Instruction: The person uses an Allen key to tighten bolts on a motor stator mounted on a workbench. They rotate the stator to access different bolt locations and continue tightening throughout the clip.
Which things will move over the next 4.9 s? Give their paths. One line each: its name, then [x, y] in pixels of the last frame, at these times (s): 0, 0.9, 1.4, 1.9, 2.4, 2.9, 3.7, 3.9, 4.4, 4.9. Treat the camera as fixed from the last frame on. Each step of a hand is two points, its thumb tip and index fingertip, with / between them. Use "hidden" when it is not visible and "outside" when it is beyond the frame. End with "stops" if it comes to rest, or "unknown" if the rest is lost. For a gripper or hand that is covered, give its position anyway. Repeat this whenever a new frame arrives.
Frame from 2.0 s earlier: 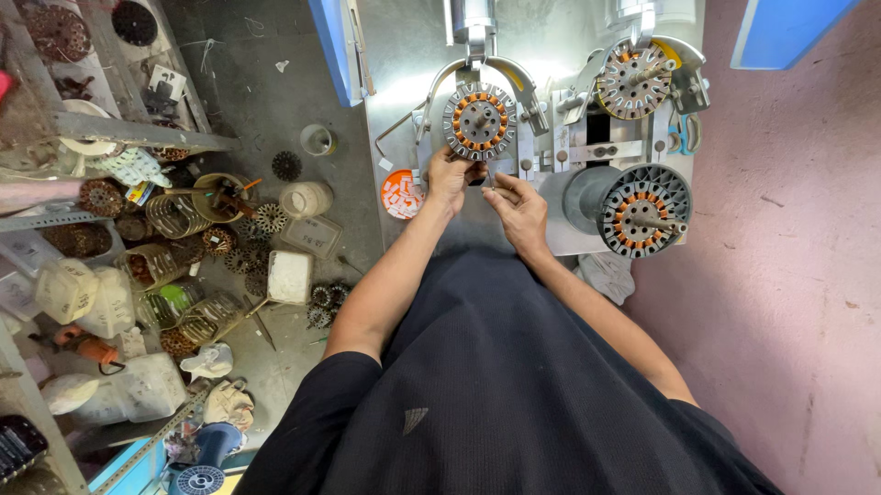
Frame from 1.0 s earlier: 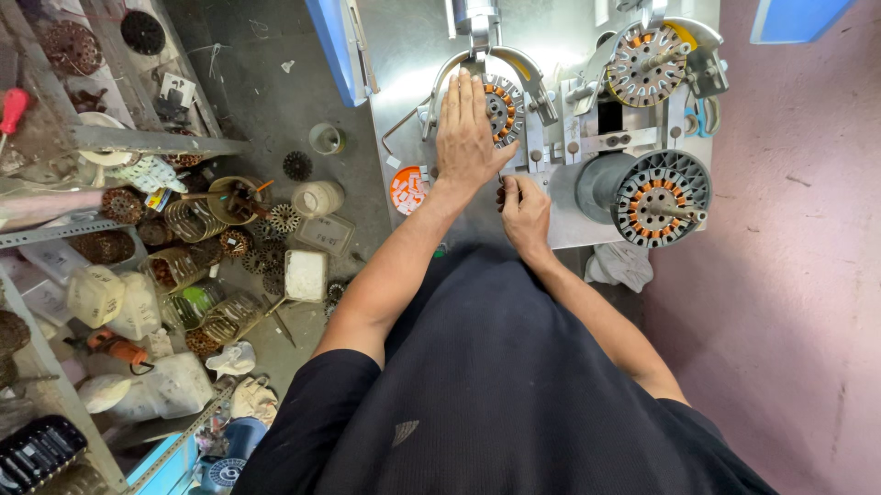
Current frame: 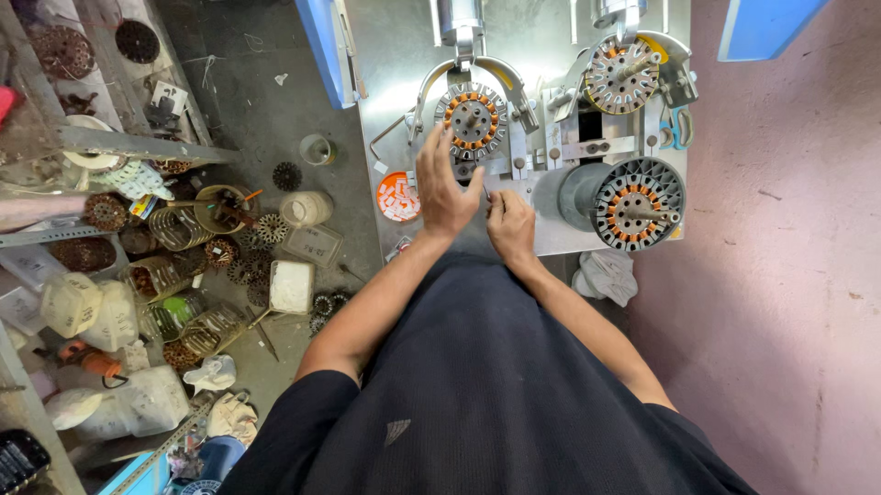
silver Allen key: [489, 197] [479, 184] [474, 183] [488, 177] [482, 215] [489, 210] stops
motor stator with copper windings: [472, 121] [475, 116] [473, 117] [471, 114] [474, 118] [492, 117] stops
left hand: [481, 169]/[445, 129] [465, 144]/[471, 144] [463, 143]/[470, 145] [485, 161]/[427, 120] [504, 151]/[434, 105] [516, 163]/[451, 123] [453, 253]/[437, 245] [459, 260]/[440, 244] [452, 258]/[433, 243] [436, 246]/[422, 241]
right hand: [494, 192]/[493, 199] [478, 178]/[472, 186] [479, 180]/[474, 186] [482, 175]/[486, 177] [495, 222]/[501, 223] [531, 247]/[535, 241] [687, 232]/[693, 229] [684, 226]/[694, 226] [674, 220]/[682, 222] [679, 229]/[686, 227]

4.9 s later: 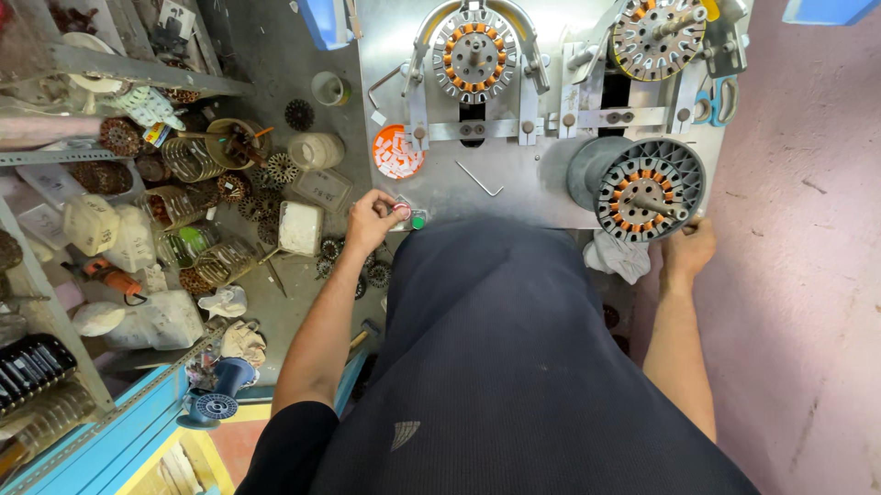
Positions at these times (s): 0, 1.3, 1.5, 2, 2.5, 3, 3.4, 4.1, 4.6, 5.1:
silver Allen key: [479, 180] [479, 180] [479, 180] [479, 180] [479, 180] [479, 180] [479, 180] [479, 180] [479, 180] [460, 166]
motor stator with copper windings: [475, 55] [460, 50] [461, 55] [458, 53] [452, 35] stops
left hand: [405, 212]/[392, 207] outside outside [405, 59]/[408, 59] [441, 167]/[442, 163] [402, 197]/[393, 189] [406, 209]/[394, 192] [391, 197]/[380, 188] [404, 174]/[397, 164] [423, 114]/[433, 114]
right hand: [669, 223]/[677, 221] [429, 96]/[492, 39] [435, 95]/[495, 41] [431, 92]/[492, 39] [444, 100]/[434, 95] [464, 164]/[453, 153] [467, 173]/[458, 162] [474, 177]/[467, 168] [469, 157]/[463, 152] [456, 188]/[465, 174]

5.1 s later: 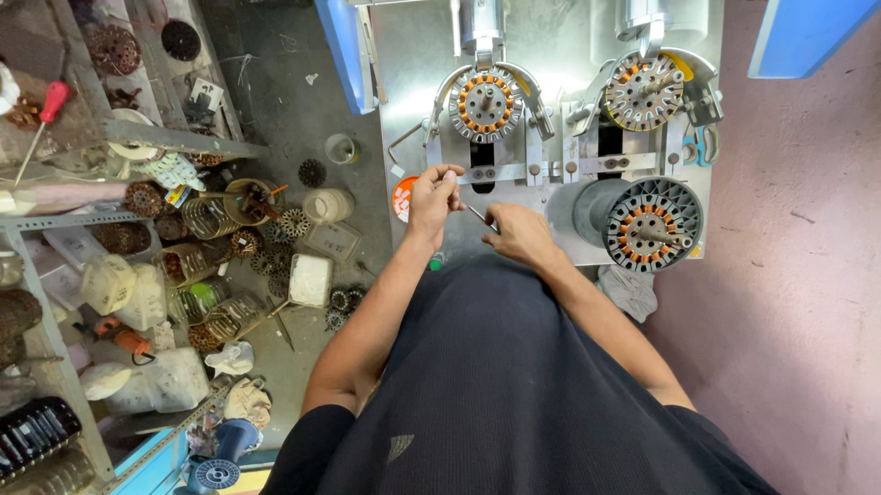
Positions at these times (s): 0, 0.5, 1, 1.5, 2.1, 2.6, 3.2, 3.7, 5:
silver Allen key: [479, 217] [481, 213] [498, 182] [502, 172] [500, 171] [498, 178] [499, 166] [499, 173] [513, 210]
left hand: [454, 173]/[462, 173] [464, 169]/[471, 172] [493, 161]/[495, 158] [488, 144]/[490, 144] [486, 139]/[487, 142] [481, 139]/[484, 140] [483, 135]/[485, 136] [486, 146]/[486, 145] [384, 147]/[377, 151]
right hand: [486, 238]/[493, 224] [496, 225]/[499, 217] [504, 192]/[505, 189] [503, 177]/[504, 172] [502, 177]/[510, 181] [508, 170]/[498, 181] [506, 171]/[506, 178] [509, 170]/[500, 177] [461, 226]/[468, 205]

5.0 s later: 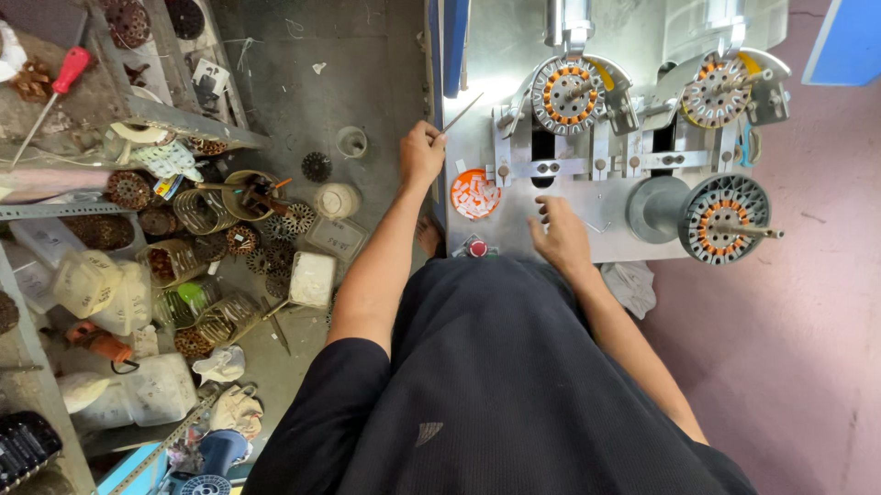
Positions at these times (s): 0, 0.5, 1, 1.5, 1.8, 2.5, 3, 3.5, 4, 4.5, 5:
long dark Allen key: [461, 113] [389, 194] [386, 186] [377, 137] [370, 144] [348, 160] [398, 167] [455, 160] [464, 147] [467, 155] [475, 153]
orange lid holding white pieces: [475, 194] [466, 195] [463, 179] [435, 191] [456, 49] outside outside hidden hidden hidden hidden
left hand: [445, 135]/[436, 138] [388, 221]/[388, 222] [377, 215]/[378, 218] [366, 159]/[368, 163] [360, 162]/[363, 168] [340, 178]/[342, 182] [360, 179]/[361, 179] [449, 146]/[454, 131] [474, 111]/[475, 97] [480, 116]/[477, 106] [475, 110]/[489, 124]
right hand: [529, 220]/[537, 199] [487, 219]/[479, 210] [475, 219]/[465, 201] [447, 227]/[444, 216] [498, 115]/[469, 87] outside [474, 104]/[482, 87] [459, 189]/[463, 179] [458, 160]/[454, 164] [468, 167]/[461, 176] [473, 166]/[467, 172]

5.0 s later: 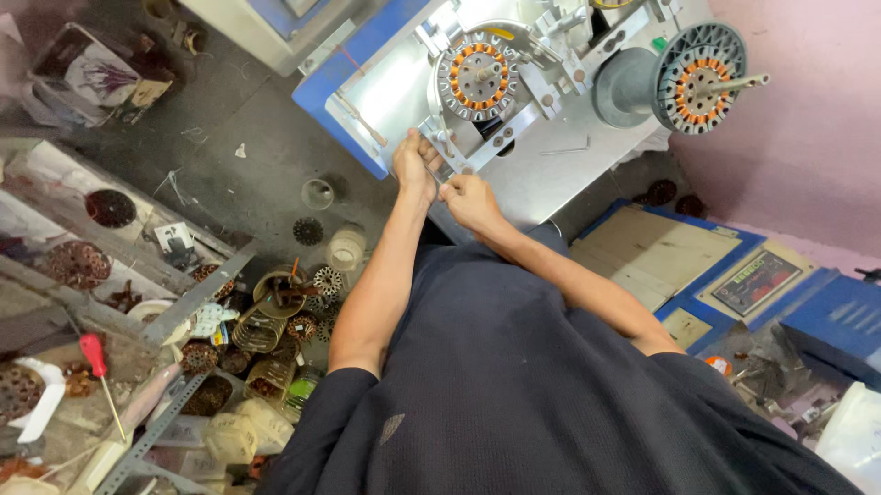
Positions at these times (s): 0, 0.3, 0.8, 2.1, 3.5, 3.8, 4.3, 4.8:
long dark Allen key: [438, 176] [428, 177] hidden [502, 264] [528, 269] [503, 301] [527, 224] [474, 199]
left hand: [411, 136]/[432, 139] [408, 139]/[421, 149] [409, 153]/[416, 152] [470, 240]/[486, 252] [485, 231]/[508, 251] [484, 231]/[486, 243] [381, 139]/[398, 145] [394, 137]/[396, 135]
right hand: [444, 192]/[443, 198] [440, 192]/[433, 187] [376, 110]/[373, 92] [720, 16]/outside [546, 273]/[534, 245] [492, 272]/[490, 251] [531, 227]/[525, 222] [458, 213]/[466, 186]

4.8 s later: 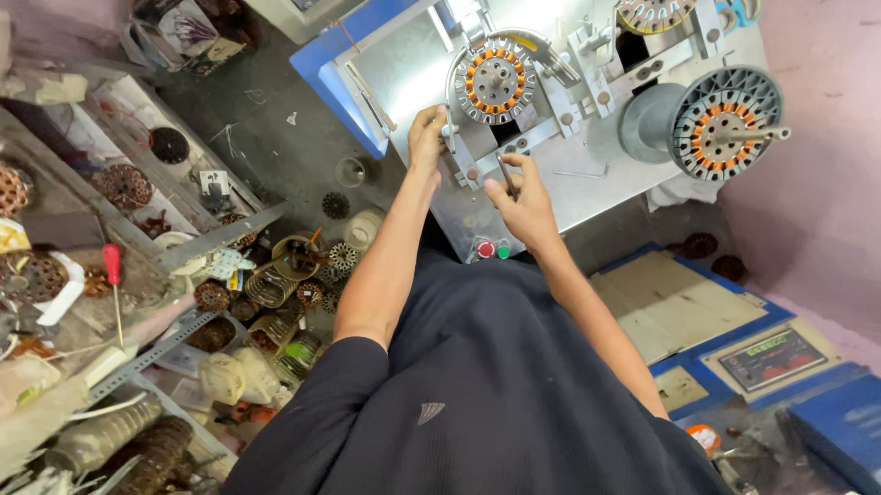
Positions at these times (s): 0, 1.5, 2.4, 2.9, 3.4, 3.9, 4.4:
long dark Allen key: [505, 173] [456, 116] stops
left hand: [441, 104]/[445, 104] [443, 84]/[446, 58] [440, 82]/[444, 55] [434, 76]/[441, 54] [436, 82]/[438, 58] [433, 85]/[435, 63] [434, 87]/[433, 65]
right hand: [488, 184]/[500, 160] [470, 123]/[461, 115] [469, 122]/[450, 118] [468, 127]/[468, 111] [466, 127]/[454, 114] stops

